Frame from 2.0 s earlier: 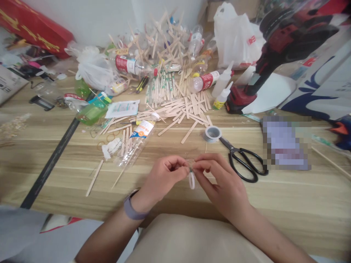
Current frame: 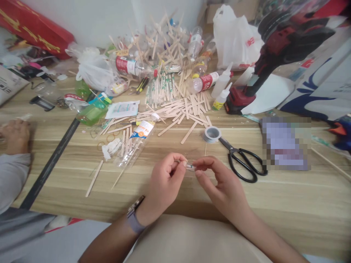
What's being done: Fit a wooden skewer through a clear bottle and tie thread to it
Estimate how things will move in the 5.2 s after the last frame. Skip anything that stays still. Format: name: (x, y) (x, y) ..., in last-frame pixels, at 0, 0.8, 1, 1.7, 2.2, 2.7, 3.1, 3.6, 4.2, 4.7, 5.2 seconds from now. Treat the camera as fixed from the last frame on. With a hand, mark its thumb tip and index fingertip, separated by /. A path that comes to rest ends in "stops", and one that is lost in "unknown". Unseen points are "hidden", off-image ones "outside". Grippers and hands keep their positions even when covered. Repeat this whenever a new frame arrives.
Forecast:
clear plastic bottle with wooden skewer: (134, 144) (134, 144) (134, 144) (158, 138) (172, 140) (177, 138) (180, 138) (178, 139) (178, 140) (177, 138) (179, 138)
small plastic ring with thread: (190, 167) (195, 171) (198, 172) (201, 171) stops
yellow rubber band: hidden hidden hidden hidden hidden hidden hidden hidden hidden (125, 133) (182, 195)
left hand: (185, 161)/(186, 166) (185, 177)/(190, 164) (151, 153)/(145, 134) (165, 144)/(162, 138) (184, 139)/(170, 132) (184, 139)/(168, 127) (185, 145)/(170, 130) (148, 138)/(153, 139) (135, 134)/(140, 136) (129, 130)/(132, 133) (173, 198)/(181, 200)
right hand: (198, 169)/(194, 166) (204, 172)/(204, 178) (209, 171)/(207, 175) (211, 173)/(206, 168) (183, 194)/(192, 197) (182, 190)/(186, 199) (177, 185)/(185, 192) (177, 182)/(181, 188) (177, 184)/(180, 192) (175, 187)/(179, 193) (179, 181)/(179, 193)

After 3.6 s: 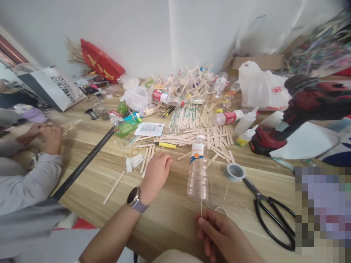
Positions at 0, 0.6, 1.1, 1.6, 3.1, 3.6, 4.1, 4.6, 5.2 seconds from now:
yellow rubber band: hidden hidden (152, 153) (198, 235) (198, 220) (201, 219) (197, 225) (197, 222) (193, 214)
left hand: (169, 161)/(172, 163) (156, 153)/(161, 157) (156, 151)/(158, 154) (188, 235)/(196, 241) (204, 217)/(198, 228) (201, 215)/(192, 222) (198, 209)/(190, 230) (197, 208)/(195, 235) (193, 231)/(188, 229)
right hand: (193, 217)/(195, 226) (192, 220)/(193, 230) (190, 222)/(193, 231) (196, 217)/(194, 232) (200, 217)/(203, 228) (213, 216)/(212, 215) (209, 235)/(199, 242) (191, 211)/(192, 226) (194, 207)/(195, 222)

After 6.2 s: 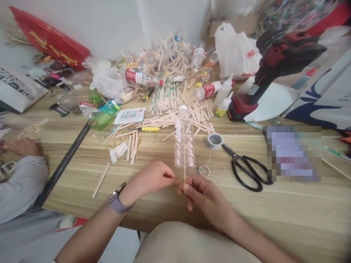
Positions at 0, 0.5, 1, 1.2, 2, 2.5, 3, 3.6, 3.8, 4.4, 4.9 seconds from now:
yellow rubber band: (180, 182) (185, 182) (185, 181) (185, 180) (190, 182) (188, 183) (189, 179) (190, 177) (191, 178) (191, 179) (191, 175)
left hand: (177, 181)/(172, 190) (191, 179)/(186, 191) (190, 179)/(184, 185) (190, 179)/(184, 186) (191, 179)/(185, 186) (193, 177)/(191, 187) (192, 174)/(188, 183) (194, 171)/(189, 181) (197, 173)/(192, 180) (198, 174)/(192, 182) (194, 171)/(188, 183)
right hand: (180, 182)/(182, 194) (177, 186)/(186, 195) (180, 180)/(182, 188) (185, 180)/(189, 187) (196, 184)/(195, 185) (185, 191)/(189, 209) (186, 186)/(190, 193) (188, 184)/(186, 190) (190, 182)/(187, 187) (189, 184)/(186, 196) (192, 172)/(192, 185)

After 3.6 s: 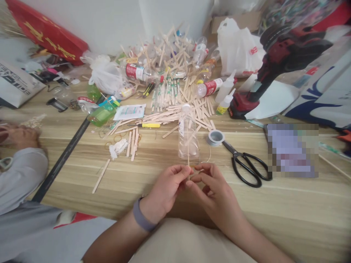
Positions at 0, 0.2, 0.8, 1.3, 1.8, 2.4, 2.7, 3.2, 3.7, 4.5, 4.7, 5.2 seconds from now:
clear plastic bottle with wooden skewer: (188, 134) (189, 134) (189, 137) (188, 136) (188, 137) (187, 136) (186, 137) (187, 137) (190, 141) (195, 129) (194, 129) (186, 128)
yellow rubber band: (191, 173) (192, 174) (192, 175) (193, 171) (191, 173) (196, 171) (202, 173) (192, 173) (193, 182) (189, 179) stops
left hand: (195, 167)/(190, 177) (199, 169)/(193, 176) (199, 169)/(193, 177) (195, 167)/(189, 179) (193, 167)/(190, 184) (188, 168)/(186, 177) (189, 168)/(186, 178) (190, 170)/(186, 180) (195, 175)/(190, 186) (176, 177)/(173, 178) (173, 176)/(181, 180) (192, 182)/(190, 186)
right hand: (189, 180)/(186, 186) (191, 178)/(188, 183) (190, 180)/(187, 192) (193, 167)/(193, 181) (198, 172)/(201, 179) (203, 173)/(216, 185) (208, 174)/(219, 186) (206, 173)/(199, 177) (186, 191)/(192, 198) (189, 176)/(196, 189) (189, 176)/(196, 192) (185, 181)/(190, 196)

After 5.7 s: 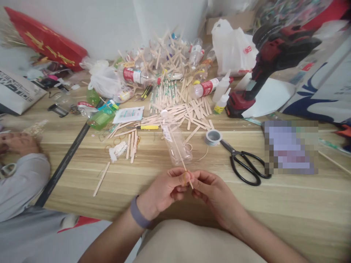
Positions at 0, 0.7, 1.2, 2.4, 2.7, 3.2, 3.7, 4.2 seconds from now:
clear plastic bottle with wooden skewer: (175, 140) (177, 138) (187, 138) (183, 141) (173, 141) (171, 141) (163, 141) (183, 135)
left hand: (192, 175)/(186, 181) (195, 174)/(188, 182) (193, 174)/(194, 183) (189, 185)/(184, 193) (195, 178)/(191, 184) (195, 177)/(187, 182) (194, 169)/(190, 176) (192, 176)/(190, 182)
right hand: (186, 178)/(187, 184) (209, 176)/(212, 183) (185, 187)/(182, 191) (183, 179)/(189, 191) (187, 176)/(196, 186) (187, 176)/(190, 181) (204, 180)/(206, 187) (194, 184)/(191, 190)

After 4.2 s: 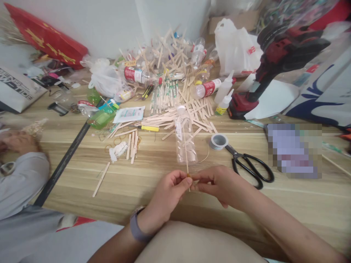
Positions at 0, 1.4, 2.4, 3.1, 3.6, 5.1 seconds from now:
yellow rubber band: (192, 178) (190, 175) (196, 173) (197, 176) (194, 171) (193, 177)
left hand: (193, 178)/(191, 185) (193, 181)/(191, 186) (204, 170)/(197, 177) (203, 175)/(197, 183) (201, 172)/(196, 177) (180, 170)/(183, 182)
right hand: (196, 187)/(192, 193) (187, 176)/(189, 184) (199, 177)/(200, 184) (200, 186)/(209, 199) (190, 181)/(194, 190) (190, 188)/(197, 201)

